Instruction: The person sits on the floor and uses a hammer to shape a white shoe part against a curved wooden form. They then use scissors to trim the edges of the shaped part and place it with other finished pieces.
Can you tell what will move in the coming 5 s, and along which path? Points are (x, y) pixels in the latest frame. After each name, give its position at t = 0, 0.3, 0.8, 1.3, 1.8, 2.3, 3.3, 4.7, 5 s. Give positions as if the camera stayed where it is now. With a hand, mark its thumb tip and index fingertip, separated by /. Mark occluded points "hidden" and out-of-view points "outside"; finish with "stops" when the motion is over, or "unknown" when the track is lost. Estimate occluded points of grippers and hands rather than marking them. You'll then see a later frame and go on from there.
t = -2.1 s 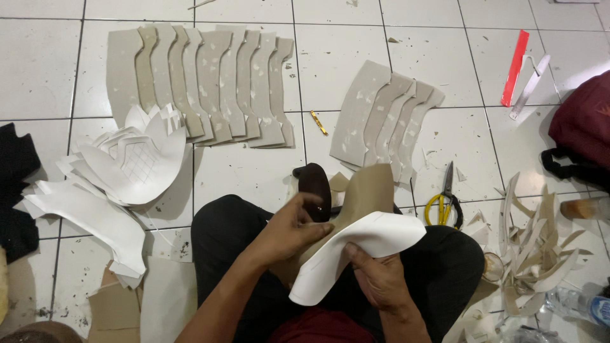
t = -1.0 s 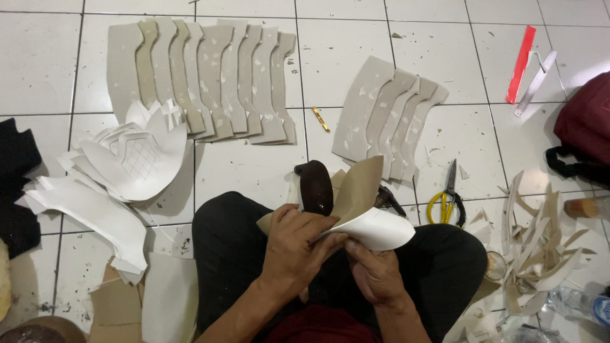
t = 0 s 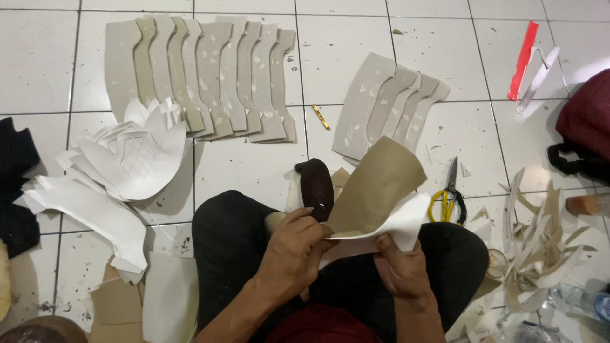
white shoe part with tan lining: (362, 221) (360, 218) (358, 217) (361, 218) (360, 218) (357, 217) (352, 227) (366, 223) (376, 227)
left hand: (327, 237)/(331, 241) (346, 239)/(341, 225) (348, 230)/(330, 233) (347, 231)/(344, 229) (350, 232)/(344, 228) (347, 236)/(349, 222) (352, 233)/(350, 226) (359, 229)/(363, 224) (372, 232)/(353, 250)
right hand: (381, 235)/(388, 210) (378, 228)/(382, 201) (374, 236)/(379, 199) (374, 233)/(380, 207) (367, 239)/(374, 210) (380, 227)/(382, 208) (366, 240)/(370, 217) (370, 233)/(379, 209) (368, 246)/(392, 212)

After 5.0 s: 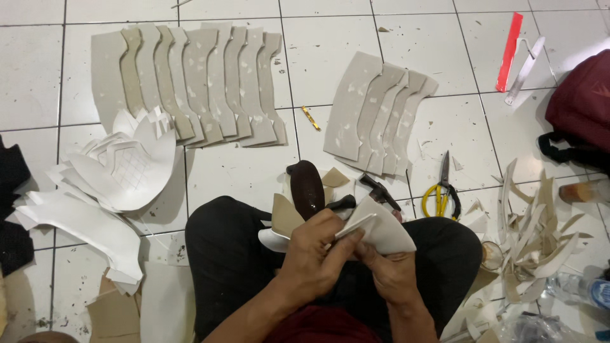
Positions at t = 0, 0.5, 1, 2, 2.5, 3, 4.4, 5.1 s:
white shoe part with tan lining: (364, 227) (370, 244) (351, 234) (301, 218) (309, 225) (299, 210) (304, 229) (306, 219)
left hand: (358, 232)/(340, 251) (389, 246)/(383, 233) (305, 244)/(307, 229) (288, 227)/(297, 203) (305, 240)/(314, 237) (293, 228)/(295, 220) (296, 237)/(303, 214) (308, 250)/(312, 238)
right hand: (359, 245)/(382, 211) (354, 256)/(364, 238) (401, 222)/(398, 204) (333, 245)/(333, 233) (342, 244)/(326, 209) (345, 227)/(340, 215) (343, 233)/(320, 211) (326, 226)/(331, 223)

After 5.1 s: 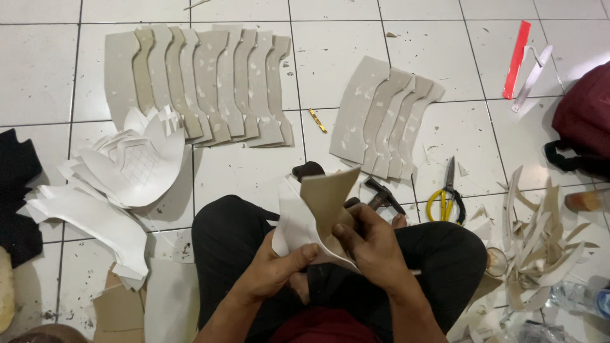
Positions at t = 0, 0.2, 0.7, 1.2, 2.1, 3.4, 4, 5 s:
white shoe part with tan lining: (315, 219) (306, 211) (302, 210) (302, 212) (307, 222) (330, 255) (311, 228) (318, 219)
left hand: (317, 249)/(320, 238) (308, 238)/(311, 227) (300, 230)/(300, 217) (304, 227)/(305, 218) (303, 224)/(304, 214) (330, 251)/(338, 251) (312, 226)/(318, 218) (317, 226)/(317, 217)
right hand: (335, 226)/(339, 224) (350, 224)/(350, 204) (332, 249)/(335, 249) (327, 247)/(328, 240) (326, 244)/(328, 251) (346, 235)/(333, 197) (323, 250)/(326, 242) (323, 231)/(337, 249)

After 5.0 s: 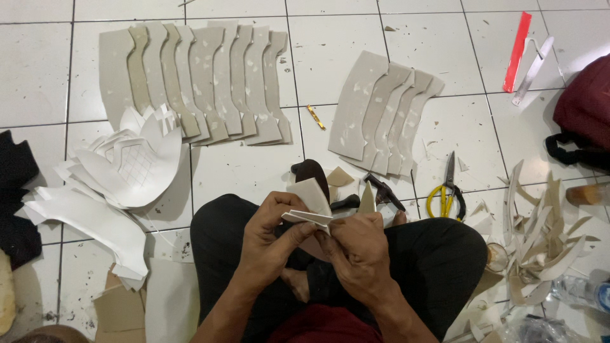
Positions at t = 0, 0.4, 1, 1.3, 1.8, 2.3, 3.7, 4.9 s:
white shoe part with tan lining: (315, 219) (315, 220) (349, 206) (338, 228) (324, 225) (287, 224) (273, 233) (298, 201)
dark hammer: (376, 198) (376, 198) (376, 198) (376, 198) (376, 198) (376, 198) (349, 189) (329, 198)
left hand: (313, 226)/(313, 217) (318, 227)/(283, 175) (344, 261)/(335, 224) (331, 256)/(332, 241) (298, 251)/(302, 241) (265, 251)/(275, 236) (257, 259)/(266, 230) (290, 214)/(291, 198)
right hand: (320, 231)/(333, 250) (330, 229)/(331, 247) (353, 210)/(356, 198) (379, 186)/(380, 180) (377, 166)/(381, 157) (366, 162)/(363, 158) (350, 201)/(359, 174) (333, 204)/(333, 192)

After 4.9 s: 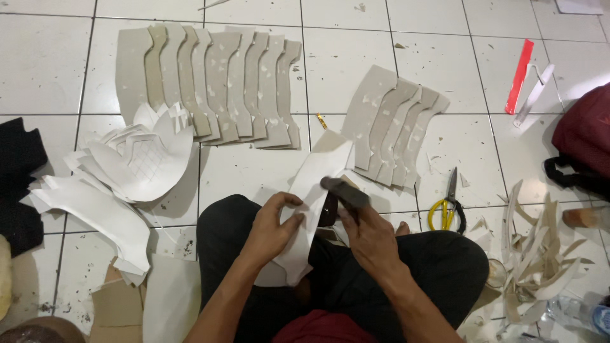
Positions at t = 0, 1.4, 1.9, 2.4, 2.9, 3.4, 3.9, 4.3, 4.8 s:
white shoe part with tan lining: (307, 205) (311, 187) (306, 186) (306, 176) (304, 176) (280, 178) (259, 257) (259, 258) (303, 258)
dark hammer: (350, 200) (343, 202) (349, 215) (358, 218) (356, 221) (404, 191) (390, 204) (383, 208) (377, 211)
left hand: (299, 216)/(301, 201) (303, 187)/(304, 174) (299, 183)/(297, 168) (299, 168)/(294, 153) (297, 164)/(291, 148) (278, 202)/(259, 178) (297, 295)/(300, 279) (289, 244)/(282, 225) (348, 253)/(349, 251)
right hand: (343, 209)/(343, 198) (336, 214)/(342, 216) (342, 227)/(344, 214) (377, 231)/(349, 219) (355, 232)/(347, 224) (393, 197)/(386, 203) (392, 193)/(383, 201) (387, 202)/(389, 205) (362, 237)/(364, 237)

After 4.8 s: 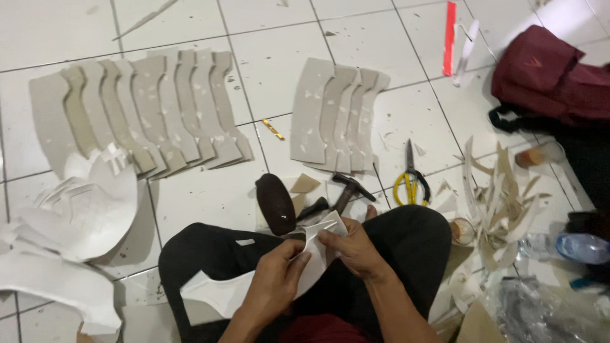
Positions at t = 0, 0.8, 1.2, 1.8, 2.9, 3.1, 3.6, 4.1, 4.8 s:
white shoe part with tan lining: (267, 272) (298, 214) (230, 196) (212, 195) (237, 191) (236, 188) (249, 202) (236, 196) (242, 211)
yellow-handled scissors: (411, 176) (411, 176) (408, 178) (446, 145) (309, 263) (307, 261) (306, 256) (316, 250) (313, 247)
left hand: (307, 257)/(308, 254) (279, 243)/(277, 244) (242, 219)/(217, 187) (233, 219)/(223, 198) (256, 217)/(245, 193) (261, 219)/(247, 193) (239, 208)/(244, 188) (270, 214)/(264, 198) (270, 229)/(261, 208)
right hand: (321, 236)/(324, 235) (412, 161)/(417, 173) (402, 198)/(416, 204) (428, 156)/(430, 162) (294, 273)/(279, 257) (293, 275)/(279, 251) (292, 265)/(295, 274) (299, 252)/(288, 244) (307, 248)/(303, 278)

